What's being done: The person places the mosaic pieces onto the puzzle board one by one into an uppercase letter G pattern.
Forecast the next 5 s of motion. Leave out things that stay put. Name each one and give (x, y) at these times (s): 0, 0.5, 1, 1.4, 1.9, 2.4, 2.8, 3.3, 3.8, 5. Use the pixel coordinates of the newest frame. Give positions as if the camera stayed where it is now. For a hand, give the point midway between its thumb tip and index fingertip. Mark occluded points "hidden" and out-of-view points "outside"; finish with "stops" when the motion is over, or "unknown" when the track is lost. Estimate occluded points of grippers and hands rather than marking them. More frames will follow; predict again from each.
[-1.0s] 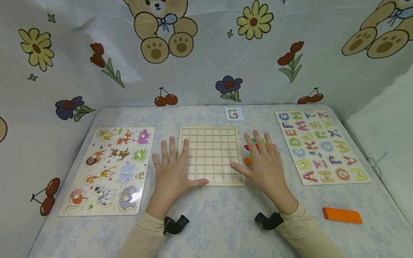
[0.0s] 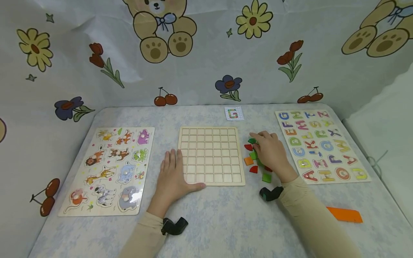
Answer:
dark green quarter-circle tile: (252, 141) (253, 141) (237, 134) (217, 135) stops
orange square tile: (268, 147) (268, 147) (268, 147) (268, 147) (268, 147) (268, 147) (268, 147) (268, 147) (268, 147) (210, 135)
right hand: (255, 141) (255, 142) (239, 136) (220, 136) (217, 137) (217, 141) (222, 144) (262, 141) (269, 148) (209, 136)

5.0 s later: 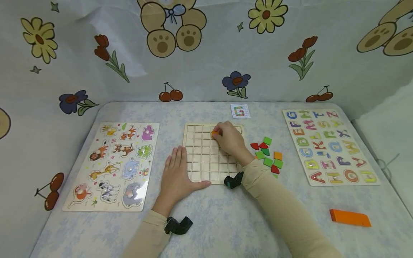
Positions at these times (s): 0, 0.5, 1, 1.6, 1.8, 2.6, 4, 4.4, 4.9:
light green square tile: (267, 140) (267, 140) (267, 140) (266, 136) (248, 133) (207, 134) stops
right hand: (215, 134) (218, 138) (259, 135) (266, 136) (250, 133) (208, 134) (266, 153) (267, 154) (270, 154)

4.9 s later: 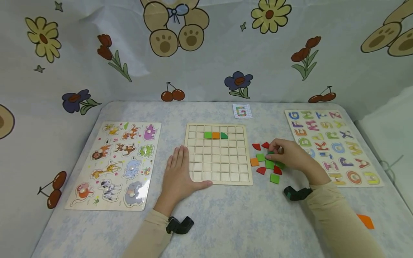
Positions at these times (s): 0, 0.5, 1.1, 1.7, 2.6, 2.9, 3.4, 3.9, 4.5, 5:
dark green quarter-circle tile: (270, 153) (237, 135) (200, 135) stops
light green square tile: (261, 158) (261, 158) (261, 158) (261, 158) (261, 158) (262, 157) (246, 147) (205, 142) (199, 142) (199, 142)
right hand: (272, 155) (240, 135) (202, 134) (209, 140) (261, 158) (264, 158) (248, 147) (208, 142) (201, 144) (225, 148)

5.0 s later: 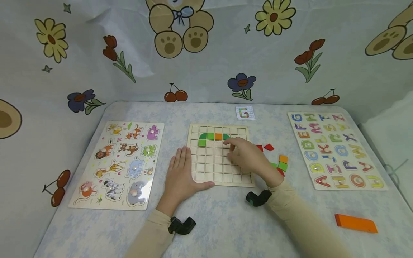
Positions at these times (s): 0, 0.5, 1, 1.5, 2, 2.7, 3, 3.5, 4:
orange square tile: (256, 164) (256, 164) (261, 158) (232, 152) (204, 150) stops
right hand: (228, 150) (257, 164) (261, 160) (232, 154) (204, 151) (206, 156) (226, 157) (272, 165) (274, 164)

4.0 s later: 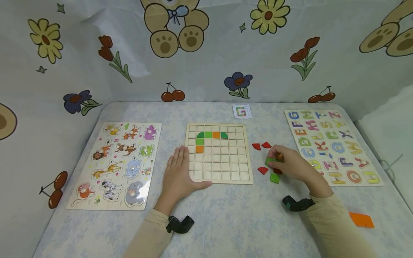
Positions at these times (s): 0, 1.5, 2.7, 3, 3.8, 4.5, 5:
light green square tile: (270, 161) (200, 156) stops
red quarter-circle tile: (256, 146) (256, 146) (257, 146) (248, 144) (200, 163) stops
right hand: (271, 162) (200, 157) (260, 148) (250, 147) (202, 166) (205, 168) (247, 169)

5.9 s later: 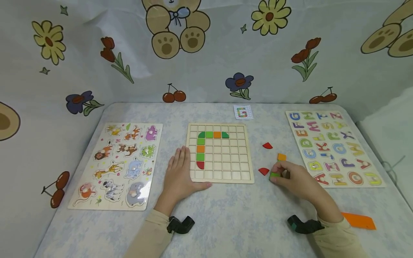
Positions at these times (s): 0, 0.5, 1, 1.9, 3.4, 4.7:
light green square tile: (275, 175) (235, 168) (209, 164) stops
orange square tile: (282, 157) (282, 157) (282, 157) (282, 157) (242, 158) (218, 166)
right hand: (275, 178) (235, 170) (210, 165) (230, 163) (242, 160) (237, 167)

